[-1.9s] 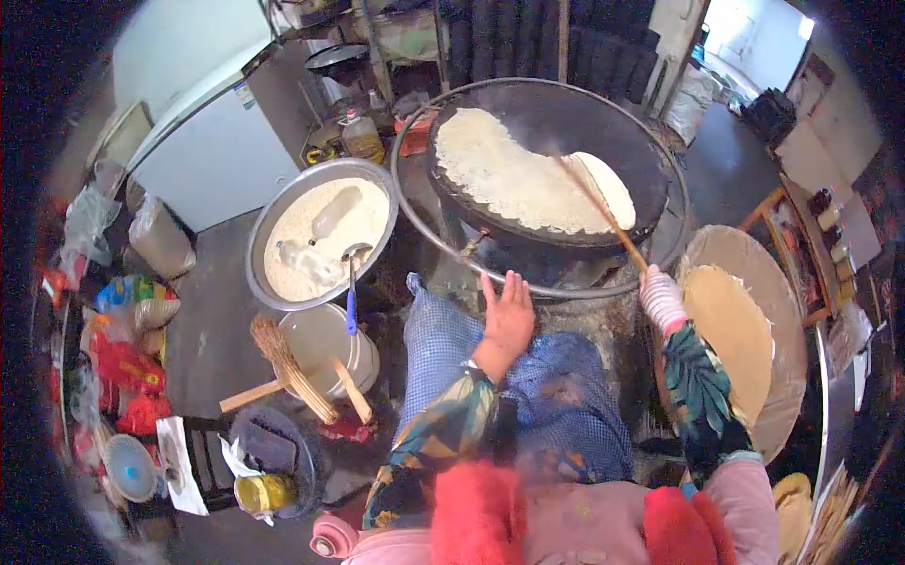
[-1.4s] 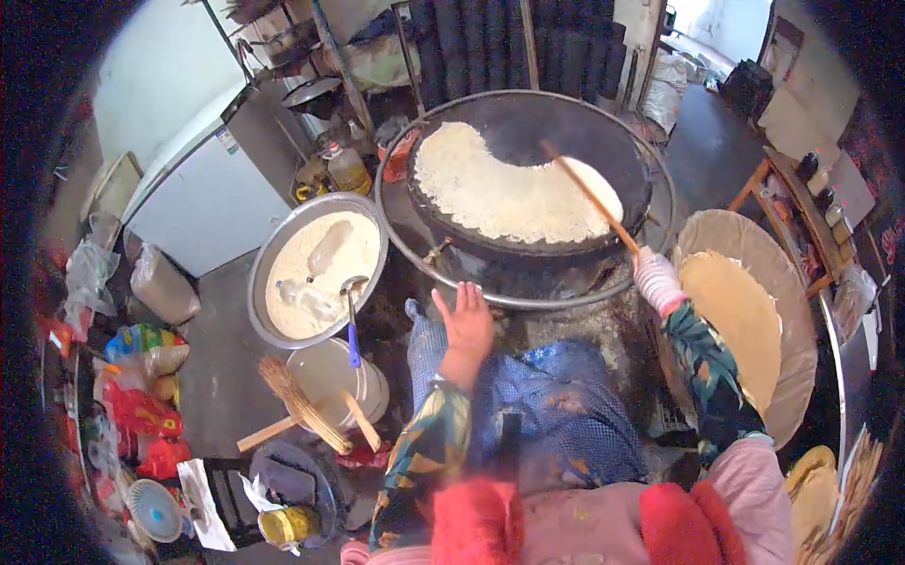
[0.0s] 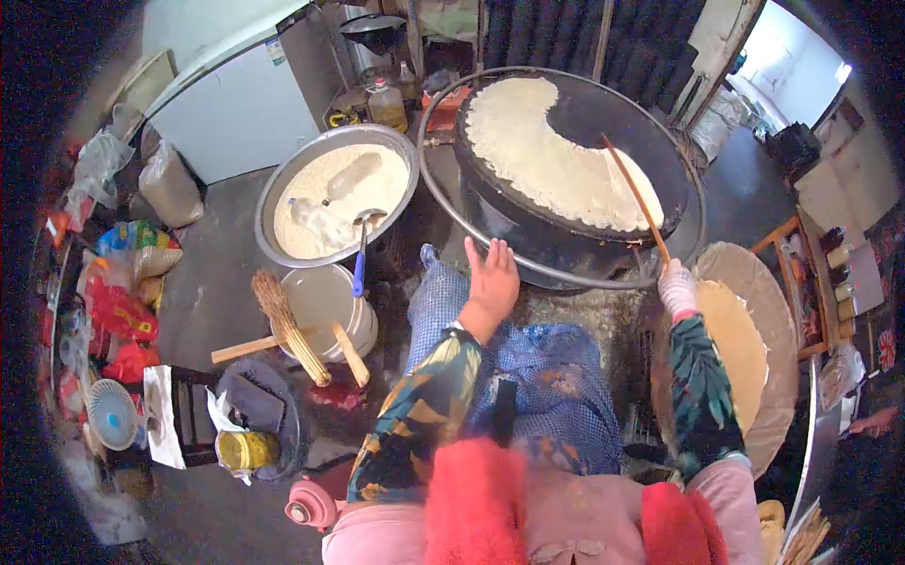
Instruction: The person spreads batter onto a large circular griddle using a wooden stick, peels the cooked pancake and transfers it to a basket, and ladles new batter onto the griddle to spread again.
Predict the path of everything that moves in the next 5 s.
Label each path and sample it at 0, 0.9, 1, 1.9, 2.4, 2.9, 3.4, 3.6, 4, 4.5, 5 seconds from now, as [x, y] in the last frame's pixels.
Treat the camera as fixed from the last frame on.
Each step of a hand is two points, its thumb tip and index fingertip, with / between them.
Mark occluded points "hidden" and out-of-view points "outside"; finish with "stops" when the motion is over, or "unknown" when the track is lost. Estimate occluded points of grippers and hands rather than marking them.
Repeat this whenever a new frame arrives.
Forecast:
long wooden spreading stick: [636, 195] [637, 202] [640, 198] [643, 204] [602, 207] [638, 193] [597, 210] [625, 199] [623, 209] [636, 199] [637, 217]
left hand: [508, 273]/[507, 249] [521, 274]/[519, 251] [513, 271]/[512, 248] [550, 289]/[554, 264] [521, 278]/[518, 254] [492, 255]/[488, 235] [527, 278]/[528, 253] [536, 285]/[536, 260] [516, 272]/[515, 249] [487, 257]/[481, 233] [524, 278]/[522, 253]
right hand: [666, 264]/[670, 271] [664, 271]/[670, 276] [663, 265]/[668, 273] [667, 267]/[673, 272] [651, 282]/[658, 287] [663, 253]/[668, 257] [652, 281]/[656, 291] [665, 271]/[671, 278] [657, 281]/[662, 286] [664, 268]/[669, 273] [663, 286]/[669, 293]

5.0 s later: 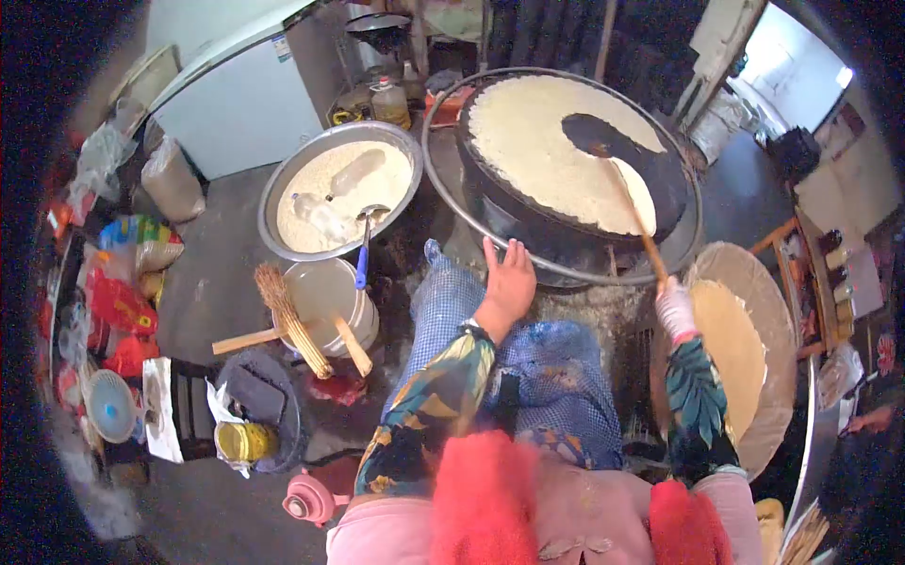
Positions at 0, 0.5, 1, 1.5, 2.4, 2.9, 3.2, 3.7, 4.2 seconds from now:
long wooden spreading stick: [636, 215] [627, 205] [645, 206] [617, 209] [636, 206] [635, 196] [635, 198] [596, 202] [631, 195]
large round griddle with metal turning ring: [571, 160] [578, 158] [574, 160] [576, 156] [584, 166] [593, 163] [593, 159] stops
left hand: [525, 271]/[524, 248] [499, 250]/[496, 231] [471, 235]/[468, 216] [552, 295]/[553, 267] [505, 261]/[507, 237] [541, 288]/[547, 261] [525, 276]/[527, 249] [498, 257]/[498, 231] [542, 285]/[543, 258]
right hand: [662, 283]/[668, 289] [661, 271]/[664, 277] [670, 270]/[674, 277] [652, 278]/[657, 283] [657, 259]/[660, 265] [658, 258]/[660, 265] [658, 263]/[659, 271] [639, 271]/[643, 277] [653, 256]/[653, 261]

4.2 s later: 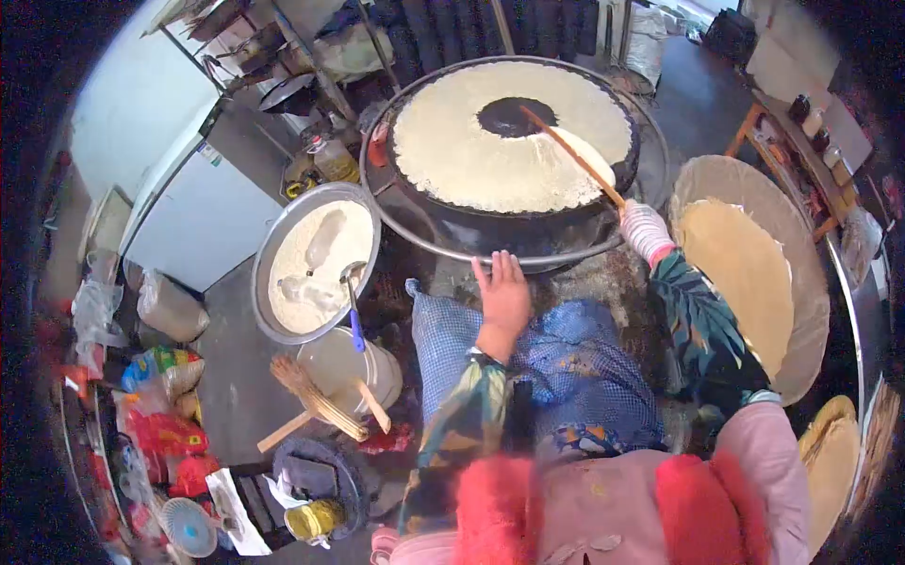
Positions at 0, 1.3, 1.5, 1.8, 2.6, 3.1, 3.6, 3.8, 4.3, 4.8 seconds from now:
long wooden spreading stick: [575, 157] [555, 206] [542, 168] [524, 192] [565, 164] [557, 154] [559, 157] [549, 156] [559, 140] [558, 153]
large round griddle with metal turning ring: [512, 140] [515, 140] [508, 132] [500, 133] [494, 146] [494, 147] [474, 151] [476, 145] [481, 140] [495, 129]
left hand: [521, 285]/[512, 258] [470, 276]/[467, 250] [453, 265]/[449, 247] [434, 258]/[427, 240] [478, 274]/[471, 251] [443, 265]/[437, 245] [473, 265]/[466, 246] [497, 279]/[489, 255] [434, 257]/[425, 240] [487, 262]/[484, 237]
right hand: [622, 209]/[626, 213] [630, 267]/[637, 268] [609, 218]/[617, 222] [607, 240]/[614, 237] [634, 213]/[642, 213] [625, 207]/[632, 206] [624, 208]/[635, 211] [614, 200]/[624, 201] [621, 189]/[630, 191] [622, 204]/[632, 206]

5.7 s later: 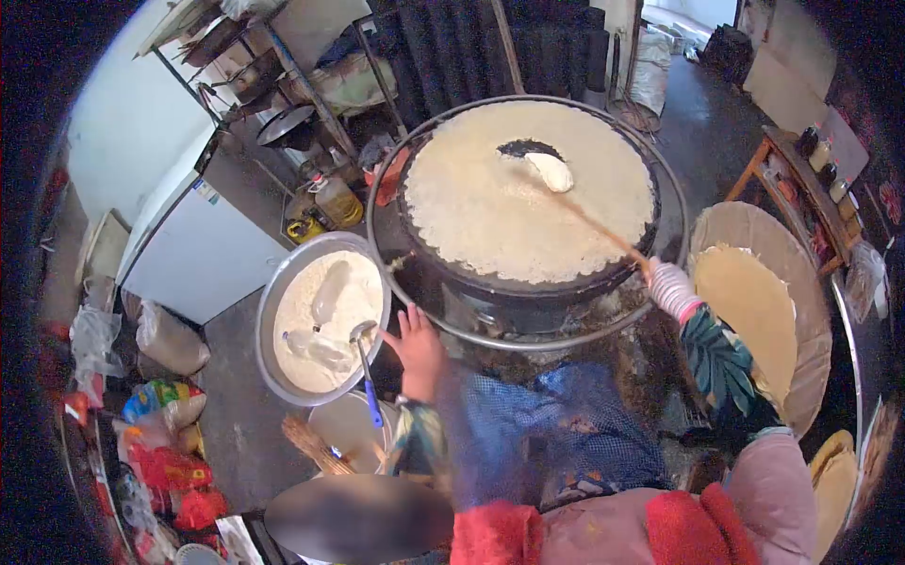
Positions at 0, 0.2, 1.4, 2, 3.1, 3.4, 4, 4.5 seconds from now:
long wooden spreading stick: [587, 219] [589, 204] [610, 210] [591, 200] [554, 208] [562, 220] [569, 247] [566, 273]
metal ladle with blue handle: [366, 370] [366, 370] [366, 370] [366, 370] [366, 370] [364, 364] [333, 375] [486, 228]
left hand: [429, 333]/[419, 311] [431, 328]/[422, 303] [535, 354]/[534, 346] [428, 320]/[421, 319] [448, 391]/[435, 368] [390, 410]/[376, 400] [376, 424]/[353, 410] [507, 296]/[482, 265]
right hand: [646, 265]/[653, 266] [646, 258]/[653, 258] [660, 266]/[665, 268] [639, 260]/[648, 270] [580, 268]/[575, 254] [571, 288]/[568, 272] [576, 326]/[571, 308] [577, 357]/[572, 337]

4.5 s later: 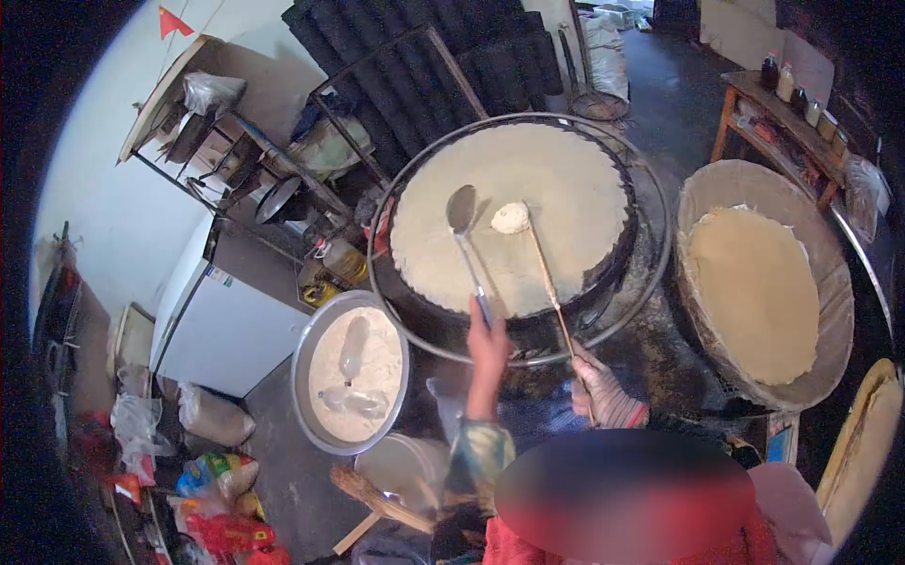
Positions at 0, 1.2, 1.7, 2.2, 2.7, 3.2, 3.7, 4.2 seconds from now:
long wooden spreading stick: [549, 285] [485, 272] [590, 193] [502, 310] [566, 229] [483, 275] [548, 263] [546, 268]
metal ladle with blue handle: [471, 261] [379, 403] [393, 401] stops
left hand: [501, 320]/[473, 297] [384, 424]/[388, 425] [393, 426]/[400, 426] [534, 369]/[520, 349] [424, 350]/[410, 333] [526, 370]/[505, 362] [547, 377]/[526, 364] [576, 364]/[567, 351]
right hand: [576, 362]/[570, 344] [540, 325]/[531, 311] [615, 253]/[610, 245] [575, 358]/[559, 340] [608, 293]/[599, 281] [571, 321]/[550, 301] [590, 325]/[579, 307] [627, 327]/[605, 298]

